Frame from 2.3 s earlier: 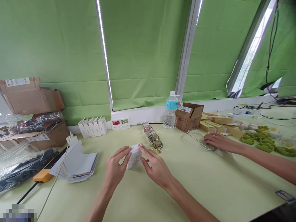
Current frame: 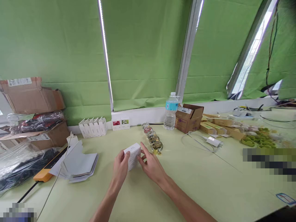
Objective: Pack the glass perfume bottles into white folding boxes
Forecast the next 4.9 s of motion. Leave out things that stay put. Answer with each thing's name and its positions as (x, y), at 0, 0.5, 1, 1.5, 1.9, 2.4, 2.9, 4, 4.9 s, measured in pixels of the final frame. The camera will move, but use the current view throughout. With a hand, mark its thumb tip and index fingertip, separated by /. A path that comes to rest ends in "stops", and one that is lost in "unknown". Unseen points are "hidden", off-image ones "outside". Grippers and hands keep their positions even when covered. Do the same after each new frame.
white perfume box with green picture: (133, 156) (133, 159) (133, 160) (127, 151) (119, 134) (118, 125) stops
white folding box with printed text: (103, 126) (103, 126) (103, 126) (103, 126) (103, 126) (103, 126) (102, 126) (129, 152) (129, 151)
left hand: (130, 151)/(133, 154) (131, 161)/(131, 149) (127, 166)/(132, 156) (112, 152)/(113, 149) (113, 150)/(115, 149) (114, 149)/(117, 149) (114, 148)/(117, 150) (126, 159)/(126, 154) (85, 154)/(85, 149)
right hand: (140, 157)/(140, 143) (132, 174)/(130, 158) (137, 165)/(137, 156) (130, 155)/(131, 148) (121, 138)/(123, 133) (117, 131)/(119, 130) (99, 130)/(99, 130) (140, 153)/(139, 156) (135, 165)/(142, 173)

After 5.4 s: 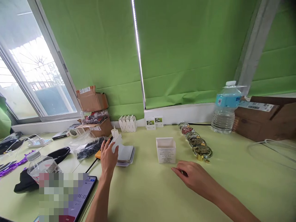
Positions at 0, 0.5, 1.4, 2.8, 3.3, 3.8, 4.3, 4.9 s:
white cardboard liner insert: (122, 151) (120, 148) (148, 158) (168, 172) (167, 171) (167, 172) (166, 173) (183, 144)
left hand: (117, 147)/(116, 143) (118, 148)/(119, 149) (133, 151)/(131, 144) (163, 169)/(163, 160) (164, 171)/(164, 163) (164, 173)/(165, 165) (161, 167)/(162, 160) (167, 152)/(166, 145)
right hand: (174, 168)/(179, 178) (174, 168)/(178, 178) (168, 171)/(161, 166) (184, 162)/(172, 163) (178, 174)/(173, 168) (178, 175)/(173, 169) (178, 174)/(175, 170) (200, 146)/(192, 142)

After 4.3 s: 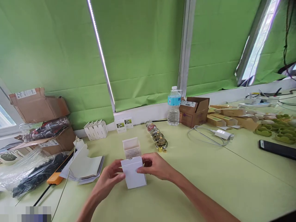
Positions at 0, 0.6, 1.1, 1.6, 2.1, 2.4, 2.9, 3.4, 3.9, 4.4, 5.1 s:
white folding box with printed text: (132, 150) (134, 157) (141, 168) (141, 168) (141, 168) (143, 168) (142, 168) (143, 168) (143, 167) (141, 165) (141, 161)
white cardboard liner insert: (134, 173) (146, 141) (144, 145) (144, 146) (144, 148) (144, 148) (142, 149) (142, 150) (141, 151) (140, 154) (140, 152)
left hand: (124, 170)/(127, 162) (131, 153)/(130, 146) (137, 163)/(136, 155) (136, 163)/(133, 157) (136, 163)/(134, 161) (136, 163)/(134, 159) (136, 164)/(134, 160) (136, 164)/(133, 152) (136, 164)/(133, 152) (135, 163)/(132, 153) (137, 169)/(136, 161)
right hand: (139, 172)/(138, 168) (153, 141)/(150, 139) (151, 145)/(148, 141) (152, 146)/(148, 140) (149, 148)/(147, 144) (148, 149)/(151, 151) (146, 152)/(149, 148) (151, 149)/(147, 139) (151, 148)/(147, 145) (147, 155)/(144, 154) (151, 149)/(148, 145)

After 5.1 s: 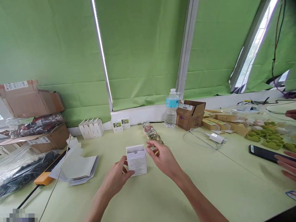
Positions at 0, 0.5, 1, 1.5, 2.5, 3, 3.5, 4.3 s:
white folding box with printed text: (137, 162) (129, 155) (128, 152) (124, 148) stops
white cardboard liner insert: (136, 153) (128, 147) (126, 144) (122, 140) stops
round glass perfume bottle: (158, 144) (158, 144) (158, 144) (159, 146) (148, 157) (141, 161) (141, 161) (139, 163)
gold perfume cap: hidden (157, 151) (157, 151) (157, 151) (153, 165) (150, 169) stops
left hand: (132, 171)/(132, 162) (125, 163)/(124, 160) (126, 161)/(123, 156) (125, 157)/(117, 151) (137, 168)/(136, 164) (138, 167)/(136, 159) stops
right hand: (148, 150)/(145, 146) (140, 170)/(134, 159) (140, 166)/(136, 154) (163, 146)/(161, 137) (155, 161)/(151, 155) (152, 155)/(147, 153) (164, 161)/(161, 160) (141, 154)/(137, 154)

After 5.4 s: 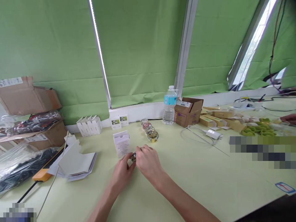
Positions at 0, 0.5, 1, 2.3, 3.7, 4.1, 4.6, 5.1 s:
white folding box with printed text: (122, 144) (122, 144) (122, 144) (122, 144) (122, 144) (122, 144) (123, 145) (129, 148)
white cardboard liner insert: (122, 138) (122, 138) (122, 138) (122, 138) (122, 138) (122, 138) (122, 139) (129, 144)
round glass perfume bottle: (134, 158) (135, 158) (136, 158) (138, 156) (136, 157) (138, 158) (139, 158) (131, 153)
gold perfume cap: hidden hidden (138, 152) (142, 142) (138, 150) (139, 150) (139, 150) (144, 147)
left hand: (133, 164)/(135, 156) (134, 163)/(136, 156) (135, 163)/(136, 155) (134, 163)/(135, 156) (134, 163)/(136, 156) (125, 159)/(129, 150) (118, 147)/(119, 141) (123, 155)/(128, 151)
right hand: (141, 155)/(138, 156) (139, 152)/(137, 156) (139, 151)/(136, 151) (142, 146)/(140, 140) (138, 154)/(136, 146) (139, 158)/(139, 153) (140, 158)/(141, 156) (138, 155)/(139, 150)

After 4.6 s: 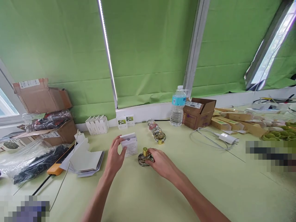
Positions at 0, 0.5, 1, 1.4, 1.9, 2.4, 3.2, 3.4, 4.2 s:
white folding box with printed text: (129, 146) (136, 148) (139, 157) (141, 157) stops
white cardboard liner insert: (129, 139) (136, 145) (139, 150) (140, 154) stops
round glass perfume bottle: (146, 159) (139, 154) (141, 150) (142, 154) (142, 155) (140, 156) stops
gold perfume cap: (145, 152) (151, 149) (151, 147) (144, 151) (148, 153) (145, 154) (144, 154) stops
left hand: (125, 147)/(126, 141) (130, 155)/(135, 152) (135, 159)/(137, 154) (137, 161)/(138, 151) (138, 161)/(140, 152) (138, 161)/(141, 152) (138, 161)/(140, 152) (138, 161)/(139, 152) (137, 159)/(136, 149)
right hand: (147, 160)/(147, 158) (145, 157)/(146, 151) (148, 154)/(146, 147) (147, 158)/(142, 150) (146, 157)/(142, 152) (146, 156)/(140, 149) (145, 157)/(144, 158) (143, 159)/(142, 159) (146, 158)/(142, 157)

